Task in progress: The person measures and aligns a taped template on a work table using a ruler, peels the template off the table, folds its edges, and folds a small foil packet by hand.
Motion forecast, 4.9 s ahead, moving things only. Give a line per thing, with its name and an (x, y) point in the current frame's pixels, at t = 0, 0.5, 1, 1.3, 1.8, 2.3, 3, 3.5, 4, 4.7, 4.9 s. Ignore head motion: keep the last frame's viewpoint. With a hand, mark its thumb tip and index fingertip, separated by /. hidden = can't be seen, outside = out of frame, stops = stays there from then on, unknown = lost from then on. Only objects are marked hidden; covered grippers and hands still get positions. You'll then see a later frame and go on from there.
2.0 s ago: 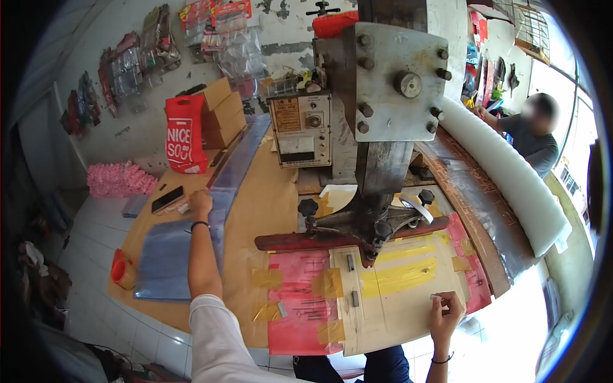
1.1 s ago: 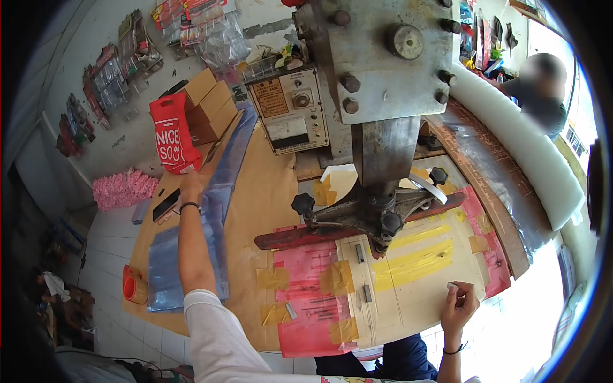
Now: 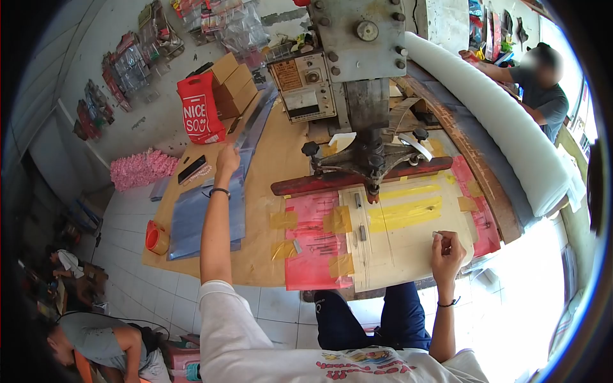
long steel ruler: (253, 117) (254, 128) (244, 131) (230, 146) (172, 237) (493, 237) (405, 348) (425, 305) (447, 261) (481, 261) (487, 255)
small whitish block: (437, 235) (436, 235) (438, 235) (440, 234) (439, 237) (502, 288) (448, 324) (461, 322) hidden hidden hidden
left hand: (236, 148)/(232, 150) (241, 161)/(237, 163) (232, 165)/(229, 168) (216, 193)/(220, 202) (234, 312)/(243, 315) (346, 315)/(340, 323) (371, 314)/(345, 309) (380, 253)/(380, 243) (243, 238)/(226, 220) (217, 235)/(215, 238) (219, 234)/(218, 235)
right hand: (438, 236)/(440, 236) (438, 236)/(440, 236) (438, 237)/(440, 236) (441, 236)/(442, 232) (442, 239)/(441, 234) (509, 289)/(499, 285) (452, 326)/(450, 325) (465, 319)/(459, 322) (485, 298)/(478, 303) (501, 296)/(493, 301) (502, 292)/(493, 296)

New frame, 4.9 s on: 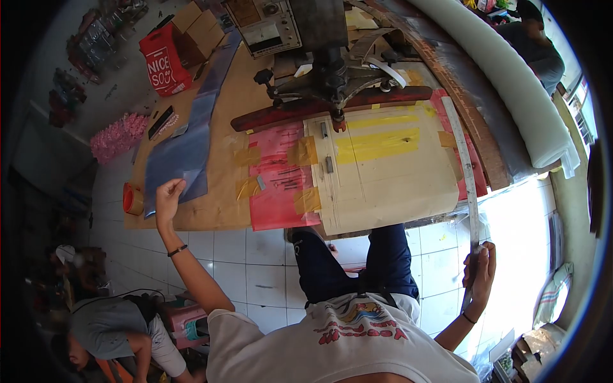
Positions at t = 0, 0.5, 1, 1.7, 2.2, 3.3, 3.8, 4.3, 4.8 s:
long steel ruler: (472, 199) (480, 196) (481, 194) (474, 185) (474, 178) (496, 178) (490, 168) (468, 161) (334, 214)
clear plastic sheet: (178, 161) (178, 163) (175, 165) (178, 155) (177, 152) (141, 132) (118, 123) (111, 123) hidden
left hand: (185, 181)/(185, 183) (163, 174)/(167, 174) (172, 146)/(169, 153) (178, 130)/(176, 129) (154, 130)/(165, 133) (109, 94)/(106, 98) (92, 90)/(92, 92) (99, 97)/(94, 90) (182, 173)/(183, 165)
right hand: (488, 245)/(478, 248) (489, 249)/(482, 245) (488, 248)/(481, 245) (484, 246)/(477, 244) (482, 242)/(474, 243) (496, 246)/(492, 240) (494, 241)/(488, 237) (483, 249)/(473, 250) (387, 212)/(391, 207)

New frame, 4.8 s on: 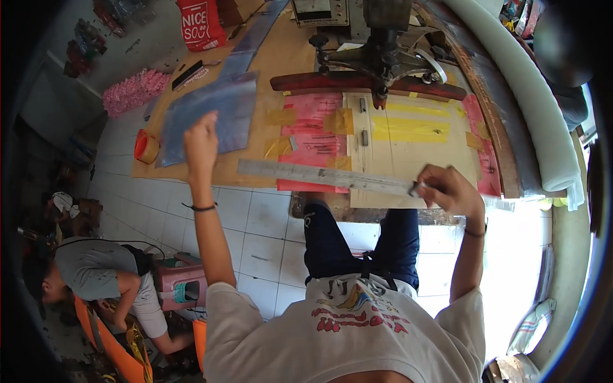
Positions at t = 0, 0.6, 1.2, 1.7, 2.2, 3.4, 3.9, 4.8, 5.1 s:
long steel ruler: (369, 183) (394, 176) (400, 174) (400, 174) (400, 174) (400, 174) (410, 171) (404, 158) (395, 159)
small whitish block: (415, 191) (408, 142) (422, 139) (422, 139) (424, 138) (433, 134) (436, 132) (431, 133) (421, 136)
left hand: (213, 120)/(215, 112) (282, 131)/(294, 119) (353, 177)/(349, 159) (283, 140)/(275, 126) (299, 150)/(284, 125) (281, 119)/(281, 111) (371, 188)/(372, 160) (361, 170)/(363, 148) (356, 172)/(357, 153)
right hand: (420, 190)/(422, 187) (411, 146)/(417, 143) (424, 141)/(429, 141) (425, 140)/(429, 140) (425, 140)/(431, 139) (432, 138)/(438, 136) (436, 134)/(443, 133) (442, 138)/(442, 134) (433, 140)/(431, 132)

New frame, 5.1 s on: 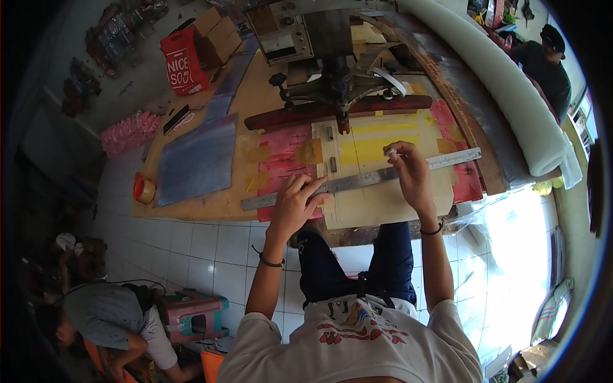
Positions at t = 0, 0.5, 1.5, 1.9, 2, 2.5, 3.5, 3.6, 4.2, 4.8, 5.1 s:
long steel ruler: (364, 179) (353, 180) (307, 193) (225, 158) (211, 151) (229, 74) (227, 77) (229, 73) (235, 71) (253, 73) (251, 74)
small whitish block: (390, 152) (331, 129) (247, 105) stops
left hand: (326, 197)/(324, 179) (323, 195)/(317, 178) (261, 199)/(246, 184) (243, 184)/(252, 169) (214, 156)/(223, 152) (225, 93)/(222, 92) (225, 96)/(219, 96) (227, 94)/(220, 94) (233, 92)/(228, 95) (256, 91)/(252, 94) (249, 95)/(244, 94)
right hand: (393, 154)/(391, 147) (242, 112)/(239, 112) (425, 211)/(435, 196) (266, 239)/(267, 216) (256, 253)/(250, 227) (381, 284)/(377, 276) (392, 268)/(390, 265) stops

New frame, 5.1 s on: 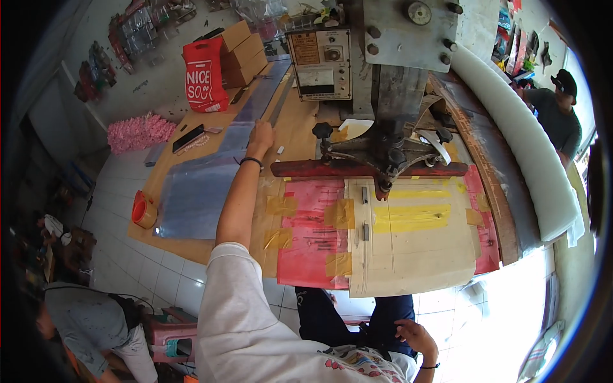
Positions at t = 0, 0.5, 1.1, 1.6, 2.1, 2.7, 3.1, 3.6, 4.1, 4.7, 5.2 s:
long steel ruler: (279, 105) (276, 122) stops
left hand: (274, 129)/(268, 127) (261, 171)/(258, 150) (289, 283)/(289, 268) (297, 256)/(292, 240) (277, 246)/(283, 242) (274, 234)/(277, 230) (277, 225)/(281, 222) (279, 218)/(285, 216) (282, 214)/(288, 210) (280, 213)/(287, 209) (287, 201)/(291, 199)
right hand: (399, 330)/(397, 324) (467, 306)/(463, 301) (465, 284)/(459, 276) (459, 282)/(448, 267) (445, 277)/(442, 263) (445, 279)/(428, 276) (447, 278)/(427, 279) (445, 278)/(427, 280) (445, 275)/(428, 283) (443, 277)/(425, 282) (443, 281)/(428, 282)

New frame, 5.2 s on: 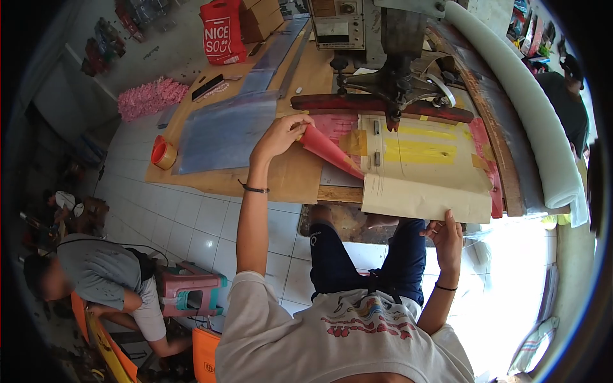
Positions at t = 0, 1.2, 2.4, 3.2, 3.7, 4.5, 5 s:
left hand: (306, 126)/(309, 125) (311, 167)/(310, 159) (316, 170)/(307, 158) (309, 167)/(306, 158) (305, 170)/(302, 160) (316, 169)/(305, 155) (323, 169)/(310, 152)
right hand: (451, 211)/(437, 212) (489, 172)/(495, 181) (489, 133)/(485, 145) (468, 113)/(476, 118) (459, 114)/(469, 116) (459, 111)/(463, 114) (465, 107)/(470, 109)

